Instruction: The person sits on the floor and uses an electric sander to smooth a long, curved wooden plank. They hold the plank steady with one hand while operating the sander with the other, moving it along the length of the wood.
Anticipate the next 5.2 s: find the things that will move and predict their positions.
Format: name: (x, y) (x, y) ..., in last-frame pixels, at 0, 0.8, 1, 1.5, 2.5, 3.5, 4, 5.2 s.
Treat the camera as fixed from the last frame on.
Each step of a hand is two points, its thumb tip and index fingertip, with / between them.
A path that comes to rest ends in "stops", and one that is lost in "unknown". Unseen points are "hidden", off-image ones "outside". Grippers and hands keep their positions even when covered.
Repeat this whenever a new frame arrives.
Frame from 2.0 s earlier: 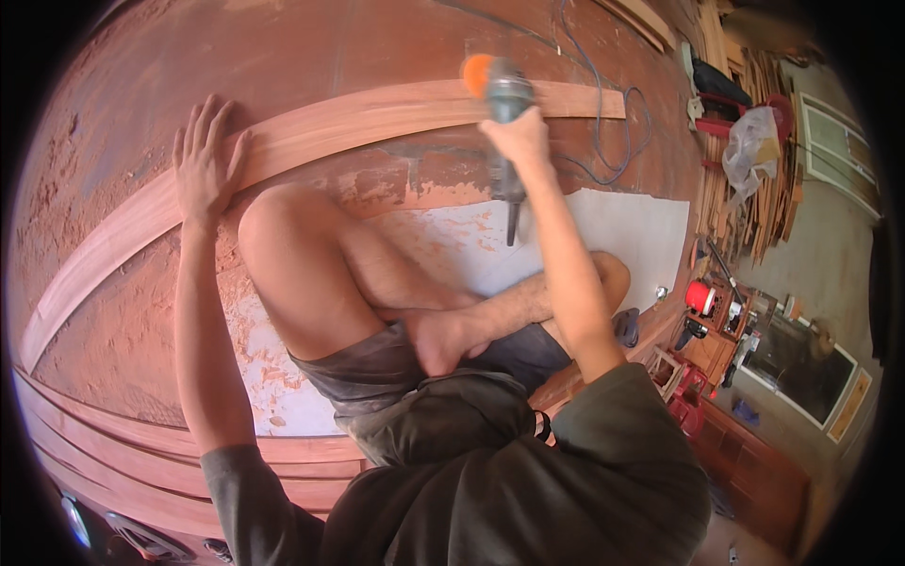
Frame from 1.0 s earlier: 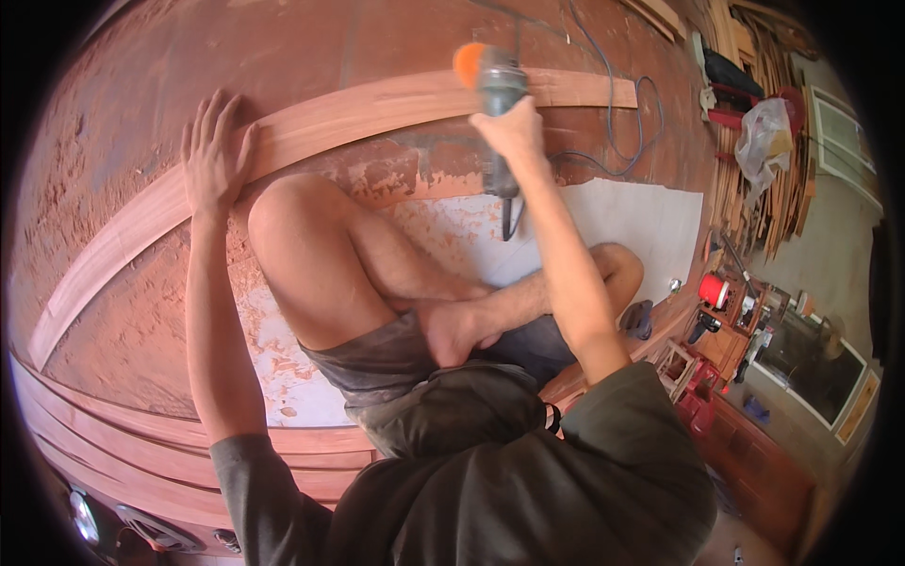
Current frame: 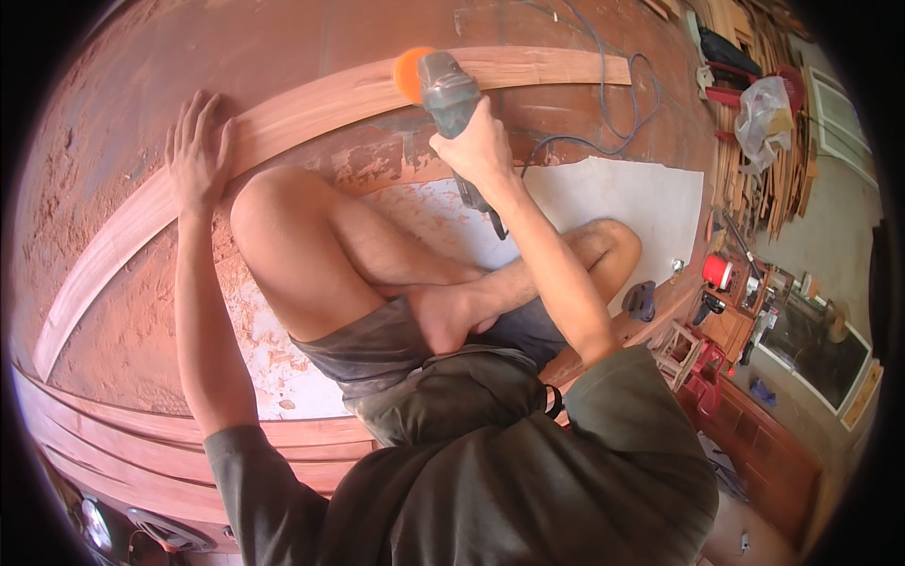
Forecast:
electric sander with orange pad: (452, 108) (539, 109) (513, 94) (528, 95) (482, 106) (452, 99) (507, 79) (564, 103)
long wooden plank: (283, 120) (282, 121) (282, 121) (286, 117) (290, 114) (281, 118) (239, 140) (322, 103)
left hand: (228, 122)/(213, 93) (230, 119)/(213, 91) (229, 121)/(213, 94) (229, 118)/(213, 90) (223, 122)/(210, 95) (225, 121)/(210, 95) (184, 200)/(148, 157) (218, 154)/(201, 115)
right hand: (442, 137)/(480, 108) (516, 119)/(552, 113) (490, 108)/(532, 97) (503, 101)/(548, 92) (468, 134)/(508, 113) (439, 127)/(478, 100) (486, 97)/(509, 83) (546, 105)/(568, 105)

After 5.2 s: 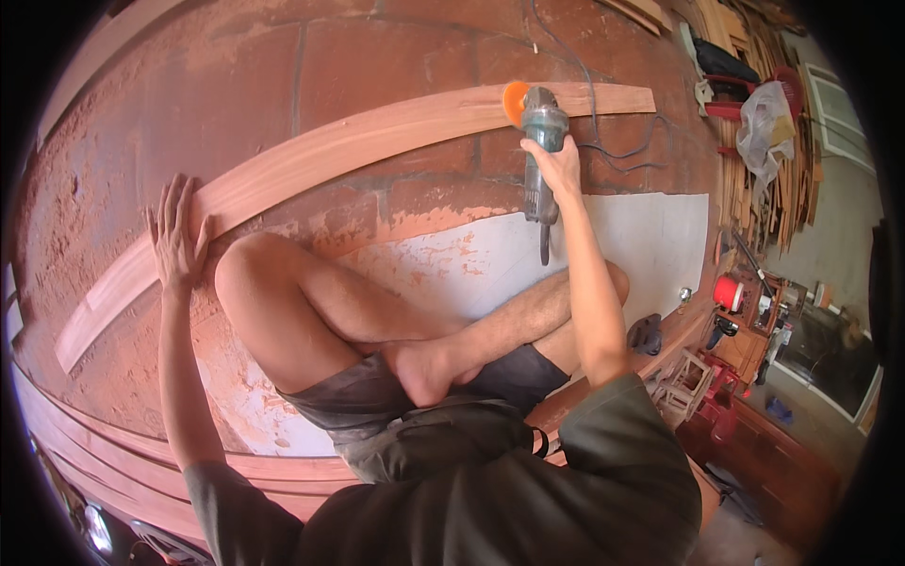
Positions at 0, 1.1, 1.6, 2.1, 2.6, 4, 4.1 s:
electric sander with orange pad: (543, 137) (515, 142) (495, 147) (427, 157) (479, 121) (394, 141) (399, 137)
long wooden plank: (300, 161) (280, 172) stops
right hand: (524, 143)/(549, 139) (494, 155)/(523, 143) (472, 167)/(508, 150) (417, 185)/(453, 154) (458, 137)/(480, 131) (390, 171)/(426, 144) (397, 170)/(434, 140)

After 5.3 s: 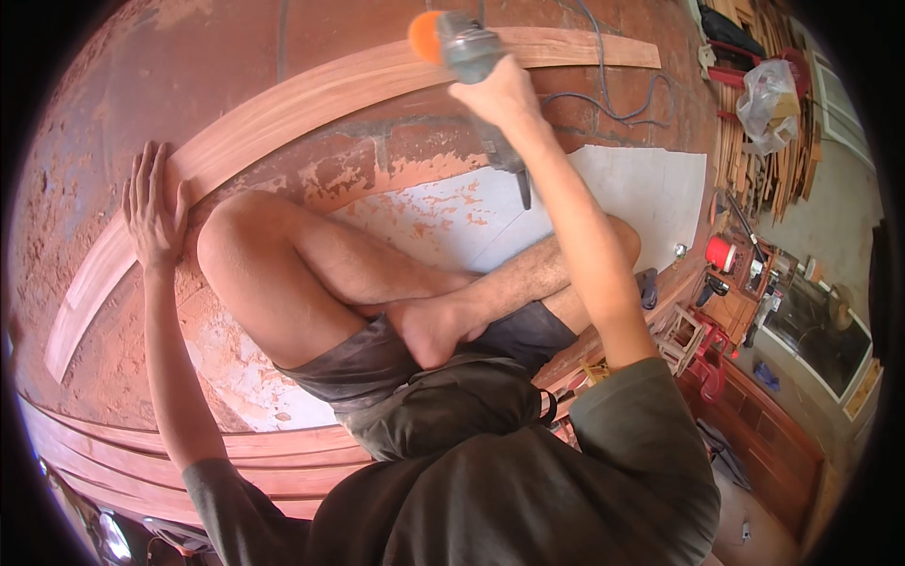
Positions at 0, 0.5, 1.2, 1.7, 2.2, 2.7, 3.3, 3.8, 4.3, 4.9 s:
electric sander with orange pad: (477, 71) (504, 70) (503, 84) (464, 77) (494, 72) (477, 76) (412, 84) (428, 92) (442, 91) (481, 78)
long wooden plank: (266, 120) (265, 124) (263, 122) (262, 123) (263, 124) (261, 124) (262, 122) (262, 123) (263, 123) (315, 90)
left hand: (179, 178)/(161, 144) (181, 176)/(162, 140) (179, 176)/(162, 141) (179, 176)/(161, 141) (180, 174)/(161, 140) (180, 173)/(163, 138) (180, 173)/(162, 138) (180, 172)/(162, 139) (180, 174)/(162, 139) (151, 231)/(122, 190)
right hand: (452, 91)/(481, 73) (478, 82)/(510, 77) (483, 102)/(531, 77) (444, 99)/(492, 75) (466, 87)/(522, 73) (462, 102)/(496, 76) (395, 115)/(440, 75) (407, 123)/(456, 87) (420, 117)/(472, 87) (464, 105)/(506, 84)

